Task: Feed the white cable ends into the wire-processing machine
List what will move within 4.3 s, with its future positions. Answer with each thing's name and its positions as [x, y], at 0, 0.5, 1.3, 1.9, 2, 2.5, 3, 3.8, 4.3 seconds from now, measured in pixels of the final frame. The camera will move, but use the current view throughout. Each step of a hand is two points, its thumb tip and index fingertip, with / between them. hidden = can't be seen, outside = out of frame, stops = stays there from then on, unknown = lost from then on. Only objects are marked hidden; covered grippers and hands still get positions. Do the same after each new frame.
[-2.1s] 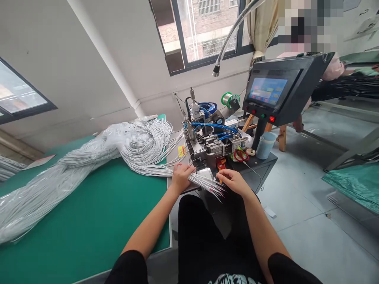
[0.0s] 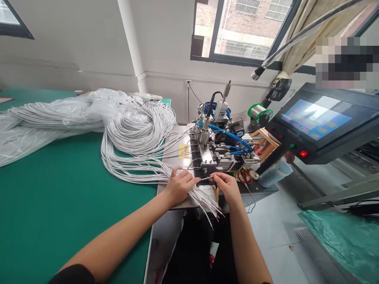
white cable: hidden hidden hidden [206, 195] [207, 191] [205, 180] [206, 180] [205, 178] [200, 172]
right hand: [213, 176]/[210, 176] [211, 176]/[213, 181] [211, 178]/[214, 185] [214, 198]/[214, 202] [214, 193]/[215, 197] [212, 175]/[211, 180] [212, 177]/[213, 182] [211, 177]/[214, 183] [221, 181]/[221, 188]

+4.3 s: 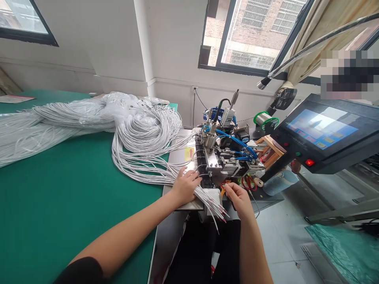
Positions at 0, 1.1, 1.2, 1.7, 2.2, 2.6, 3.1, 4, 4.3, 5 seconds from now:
white cable: hidden [213, 199] [213, 199] [214, 197] [214, 197] [215, 196] [214, 196] [214, 196] [214, 196] [215, 188]
left hand: [194, 189]/[202, 180] [196, 186]/[201, 187] stops
right hand: [226, 185]/[226, 193] [219, 205]/[220, 210] [220, 204]/[221, 209] [222, 200]/[221, 206] [221, 199]/[221, 205] [221, 198]/[221, 205] [221, 198]/[221, 205] [221, 198]/[221, 205] [221, 198]/[221, 205] [225, 191]/[223, 194]

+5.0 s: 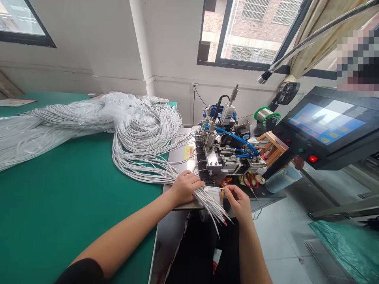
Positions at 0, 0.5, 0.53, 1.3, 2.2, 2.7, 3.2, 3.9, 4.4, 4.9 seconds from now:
white cable: [215, 187] [215, 181] [215, 181] [210, 180] stops
left hand: [198, 187]/[203, 185] [197, 186]/[206, 182] [198, 187]/[206, 182] [194, 185]/[203, 180] [198, 178]/[197, 183] [193, 181]/[198, 184] [192, 184]/[202, 181] stops
right hand: [225, 189]/[224, 192] [223, 176]/[221, 180] [223, 175]/[221, 180] [218, 180]/[218, 185] [217, 178]/[217, 182] [216, 178]/[218, 184] [216, 178]/[218, 185] [216, 178]/[219, 186] [220, 178]/[221, 185] [220, 180]/[220, 186]

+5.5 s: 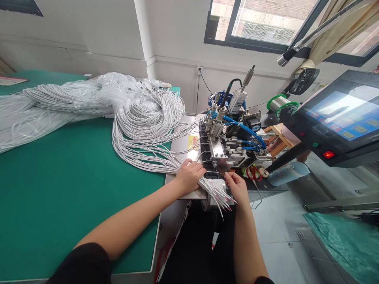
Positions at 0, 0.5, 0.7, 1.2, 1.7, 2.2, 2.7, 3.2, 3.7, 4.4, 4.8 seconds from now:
white cable: hidden [222, 194] [225, 193] [229, 189] [228, 183] [223, 186] [219, 179] [212, 171] [212, 172] hidden hidden
left hand: [198, 176]/[204, 173] [197, 176]/[204, 173] [196, 176]/[204, 173] [197, 176]/[204, 173] [197, 175]/[208, 175] [208, 192]/[211, 187] [204, 189]/[210, 182] [199, 181]/[204, 172] [198, 180]/[203, 172] [198, 181]/[204, 173] [201, 181]/[208, 178]
right hand: [226, 174]/[225, 180] [231, 199]/[232, 206] [234, 199]/[233, 205] [238, 192]/[236, 195] [240, 183]/[237, 182] [235, 178]/[230, 177] [232, 174]/[228, 175] [222, 172]/[222, 176] [220, 172]/[223, 177] [235, 190]/[233, 195] [233, 204]/[230, 208]

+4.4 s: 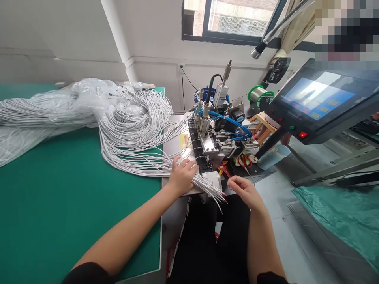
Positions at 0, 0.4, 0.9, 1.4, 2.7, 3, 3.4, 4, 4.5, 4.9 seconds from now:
white cable: hidden [218, 185] [213, 170] [208, 169] [209, 170] [210, 170] [210, 170] [209, 167] stops
left hand: [194, 176]/[199, 169] [197, 176]/[203, 172] [202, 179]/[204, 173] [196, 173]/[197, 175] [195, 175]/[197, 175] [196, 174]/[197, 175] [196, 175]/[199, 174] [192, 173]/[202, 168] stops
right hand: [228, 179]/[228, 184] [228, 192]/[226, 196] [222, 166]/[220, 169] [219, 164]/[214, 163] [218, 168]/[216, 168] [218, 167]/[217, 168] [219, 168]/[217, 168] [217, 165]/[216, 168] [214, 164]/[217, 169] [214, 164]/[218, 169]

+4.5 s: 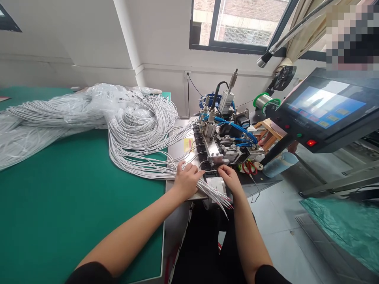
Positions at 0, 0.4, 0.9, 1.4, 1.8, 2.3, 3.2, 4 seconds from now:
right hand: [218, 169]/[221, 175] [217, 170]/[221, 175] [220, 171]/[221, 177] [223, 171]/[224, 178] [223, 172]/[223, 178] [222, 173]/[223, 179] [222, 174]/[223, 180] [229, 177]/[228, 182]

